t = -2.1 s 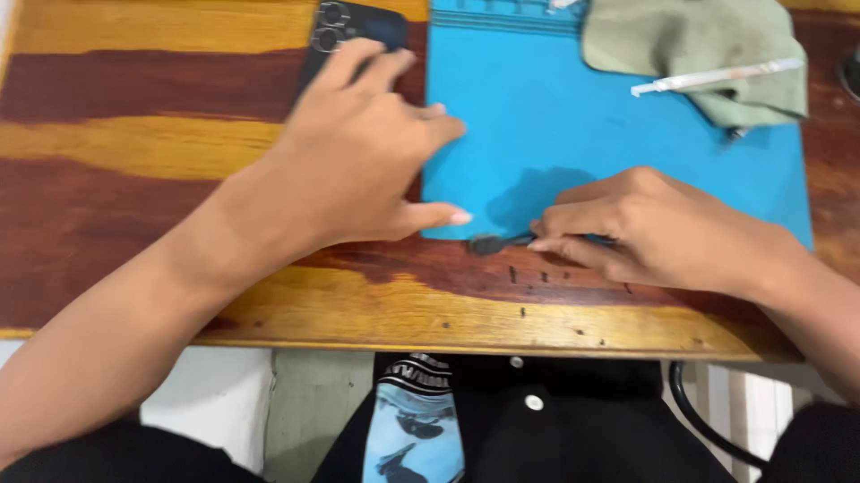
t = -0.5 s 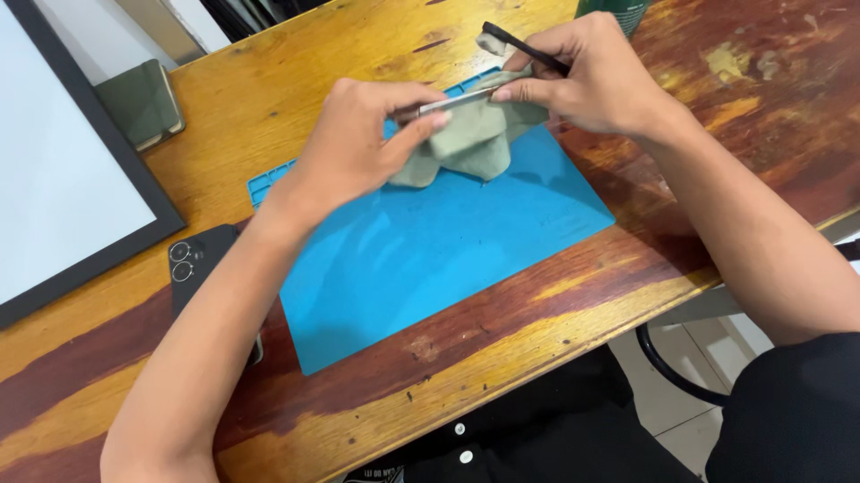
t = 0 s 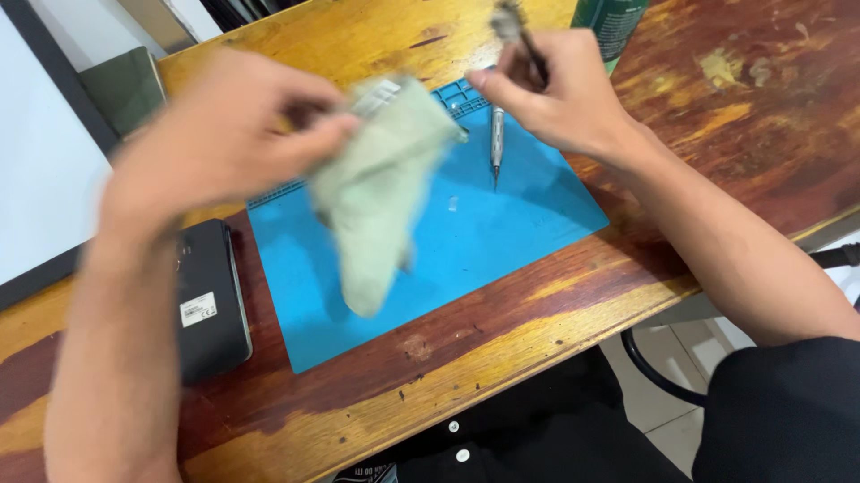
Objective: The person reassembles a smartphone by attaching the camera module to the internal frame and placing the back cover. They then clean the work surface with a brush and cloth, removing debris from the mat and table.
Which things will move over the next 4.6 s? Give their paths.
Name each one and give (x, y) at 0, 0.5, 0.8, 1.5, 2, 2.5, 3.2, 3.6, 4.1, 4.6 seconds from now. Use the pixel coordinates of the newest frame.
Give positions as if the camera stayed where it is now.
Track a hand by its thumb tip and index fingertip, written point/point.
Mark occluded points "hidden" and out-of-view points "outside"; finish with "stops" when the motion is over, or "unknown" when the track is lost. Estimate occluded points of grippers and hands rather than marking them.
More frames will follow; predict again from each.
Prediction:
black cleaning brush: (527, 47) (460, 119) (470, 153) (462, 179) (449, 189) (502, 55) (493, 142) (484, 162) (502, 133) (456, 105)
pale green cloth: (379, 181) (239, 210) (191, 240) stops
silver precision screwdriver: (497, 137) (430, 131) (409, 178) (183, 106) (253, 121) (275, 110) (255, 139) (243, 134) (219, 128) (218, 117)
thin metal pry tool: (355, 128) (242, 162) (227, 170) (187, 193) stops
left hand: (353, 126)/(356, 116) (255, 143)/(219, 64) (391, 208)/(384, 181) (186, 105)/(181, 87) (245, 92)/(229, 87) (304, 130)/(296, 126) (299, 184)/(274, 128) (288, 176)/(262, 125) (273, 163)/(235, 110) (275, 159)/(240, 106)
right hand: (477, 94)/(503, 89) (457, 152)/(469, 152) (446, 197)/(449, 185) (464, 208)/(464, 190) (456, 219)/(440, 217) (486, 98)/(504, 100) (498, 155)/(465, 136) (494, 174)/(458, 158) (514, 146)/(466, 124) (463, 132)/(471, 121)

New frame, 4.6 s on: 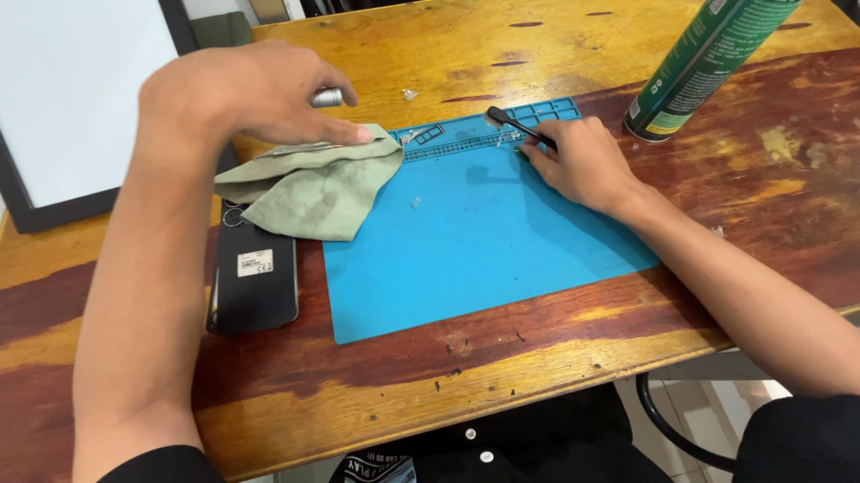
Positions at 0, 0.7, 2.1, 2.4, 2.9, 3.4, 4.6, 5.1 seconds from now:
black cleaning brush: (524, 129) (498, 114) (502, 116) (495, 86) (398, 86) (466, 259) (503, 260) (506, 282)
silver precision screwdriver: (327, 98) (404, 193) (417, 315) (424, 308) (421, 306) (408, 329) (403, 326) (378, 271)
green crumpled plastic scrap: (521, 153) hidden hidden hidden hidden hidden (442, 368) (442, 368)
clear plastic film scrap: (508, 137) (489, 132) hidden hidden hidden hidden (471, 327) (471, 327)
left hand: (371, 143)/(343, 93) (395, 221)/(402, 203) (414, 324)/(409, 317) (425, 317)/(422, 304) (425, 313)/(427, 299) (431, 321)/(431, 316) (432, 324)/(392, 329) (409, 261)/(375, 277)
right hand: (527, 154)/(534, 146) (500, 136)/(501, 127) (504, 131)/(507, 120) (498, 113)/(505, 110) (403, 100)/(405, 90) (485, 292)/(473, 284) (515, 269)/(514, 272) (512, 296)/(518, 279)

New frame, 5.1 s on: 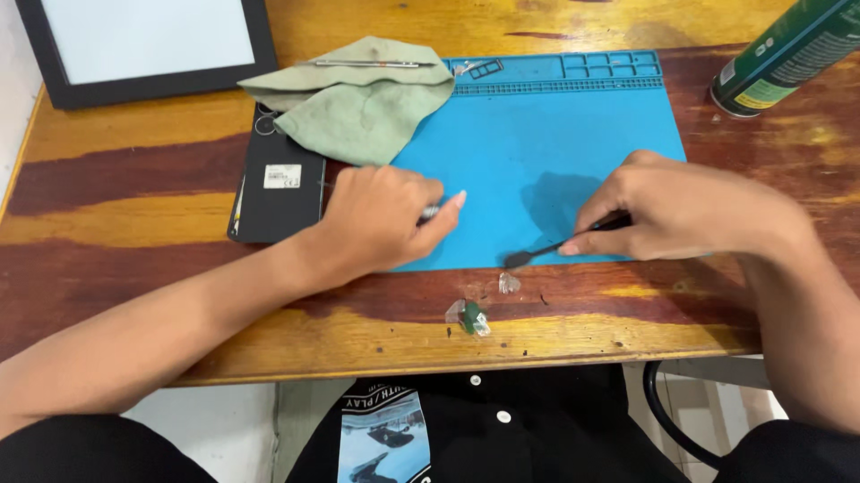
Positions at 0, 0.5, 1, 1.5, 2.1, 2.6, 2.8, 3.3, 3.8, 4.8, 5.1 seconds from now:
black cleaning brush: (559, 247) (584, 232) (685, 129) (647, 141) (589, 211) (590, 194) (608, 176) (557, 208) (518, 219) (451, 116) (432, 206)
pale green cloth: (360, 99) (360, 99) (360, 99) (360, 99) (360, 99) (360, 99) (360, 99) (360, 99) (360, 99) (351, 65) (323, 43)
silver precision screwdriver: (427, 212) (425, 210) (428, 211) (428, 213) (432, 216) (434, 216) (432, 213) (429, 211) (421, 208) (278, 51) (229, 16)
left hand: (462, 207)/(422, 219) (458, 209)/(418, 218) (466, 211)/(420, 221) (462, 218)/(422, 225) (465, 221)/(428, 222) (465, 216)/(425, 224) (464, 215)/(425, 220) (461, 210)/(421, 221) (459, 197)/(421, 208) (284, 37)/(269, 37) outside
right hand: (563, 261)/(570, 246) (597, 236)/(649, 212) (706, 107)/(745, 116) (660, 123)/(697, 132) (608, 174)/(637, 179) (604, 159)/(627, 162) (609, 152)/(629, 151) (576, 173)/(605, 173) (536, 181)/(561, 184) (456, 110)/(479, 116) (442, 167)/(462, 168)

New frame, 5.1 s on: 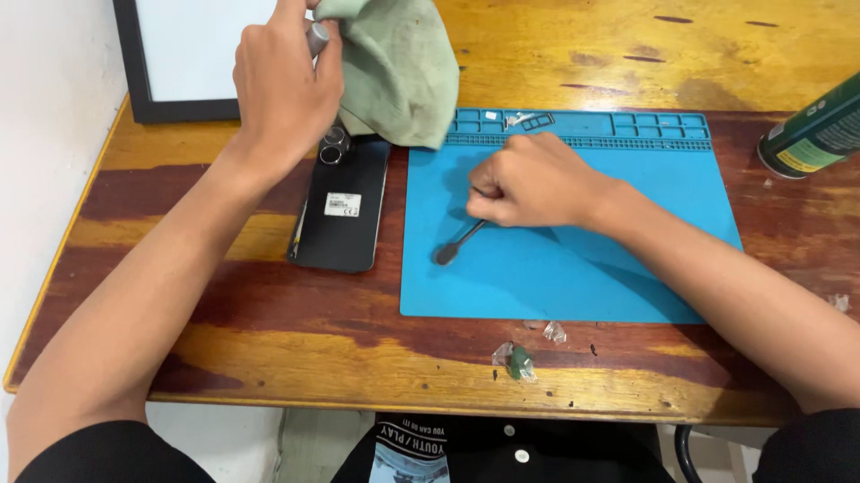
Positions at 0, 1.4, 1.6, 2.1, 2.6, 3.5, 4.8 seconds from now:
black cleaning brush: (474, 229) (470, 176) (459, 165) (463, 195) (653, 154) (669, 155) (581, 147)
pale green cloth: (392, 70) (400, 97) (404, 94) (410, 100) (404, 90) (383, 96) (383, 96)
silver precision screwdriver: (316, 39) (382, 153) (388, 154) hidden hidden hidden hidden
left hand: (331, 26)/(323, 15) (392, 158)/(399, 141) (398, 150)/(373, 158) (409, 149)/(385, 158) (410, 158)/(402, 144) (455, 183)/(422, 184) (445, 315)/(455, 173)
right hand: (488, 193)/(506, 196) (476, 172)/(518, 176) (456, 166)/(486, 169) (461, 190)/(489, 195) (670, 163)/(695, 158) (685, 161)/(688, 143) (627, 178)/(591, 148)

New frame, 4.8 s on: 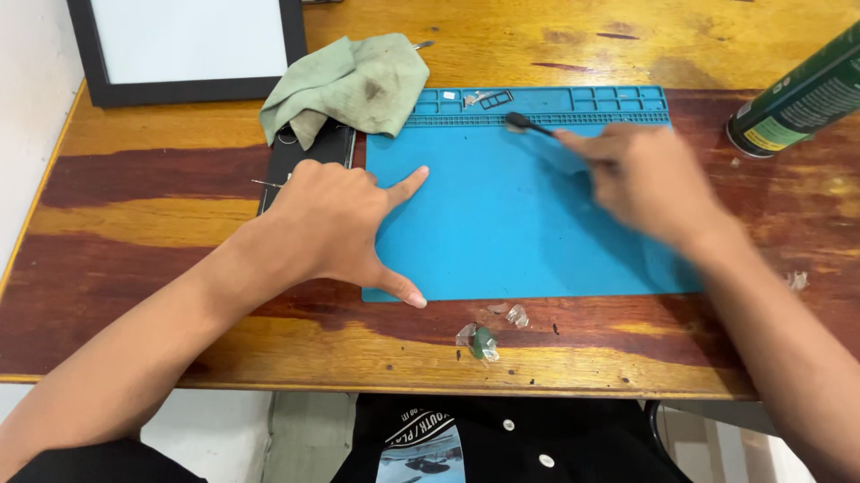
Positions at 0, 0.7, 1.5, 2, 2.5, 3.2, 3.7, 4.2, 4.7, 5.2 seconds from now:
black cleaning brush: (554, 136) (575, 193) (724, 149) (728, 157) (737, 199) (647, 122) (632, 147) (625, 183) (608, 225) (585, 239)
left hand: (408, 316)/(419, 167) (408, 298)/(423, 163) (407, 288)/(418, 178) (408, 294)/(422, 178) (407, 292)/(423, 175) (414, 287)/(425, 169) (416, 285)/(428, 168) (414, 281)/(428, 168) (415, 280)/(428, 166) (422, 239)/(426, 174)
right hand: (602, 167)/(564, 137) (610, 201)/(574, 185) (750, 162)/(735, 159) (765, 167)/(748, 157) (777, 191)/(758, 185) (670, 154)/(634, 133) (649, 186)/(610, 170) (651, 201)/(626, 184) (618, 229)/(647, 232) (595, 243)/(628, 246)

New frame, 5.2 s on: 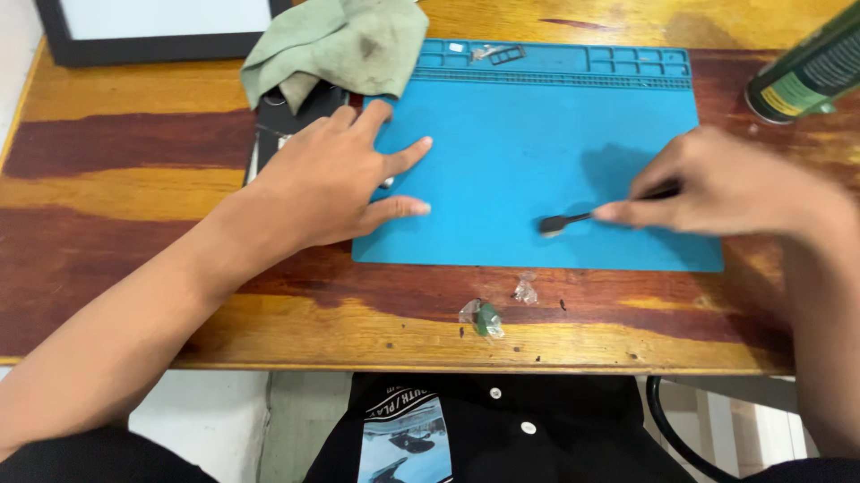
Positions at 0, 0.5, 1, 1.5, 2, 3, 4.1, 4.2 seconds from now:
black cleaning brush: (597, 215) (631, 146) (631, 227) (610, 244) (593, 209) (547, 231) (620, 121) (586, 143)
left hand: (425, 215)/(429, 144) (419, 191)/(432, 137) (403, 198)/(425, 143) (406, 201)/(427, 146) (411, 199)/(427, 144) (405, 200)/(421, 145) stops
right hand: (608, 218)/(641, 222) (663, 156)/(649, 141) (659, 222)/(656, 225) (639, 244)/(649, 244) (615, 217)/(639, 222) (566, 213)/(597, 228) (624, 112)/(628, 140) (601, 140)/(614, 165)

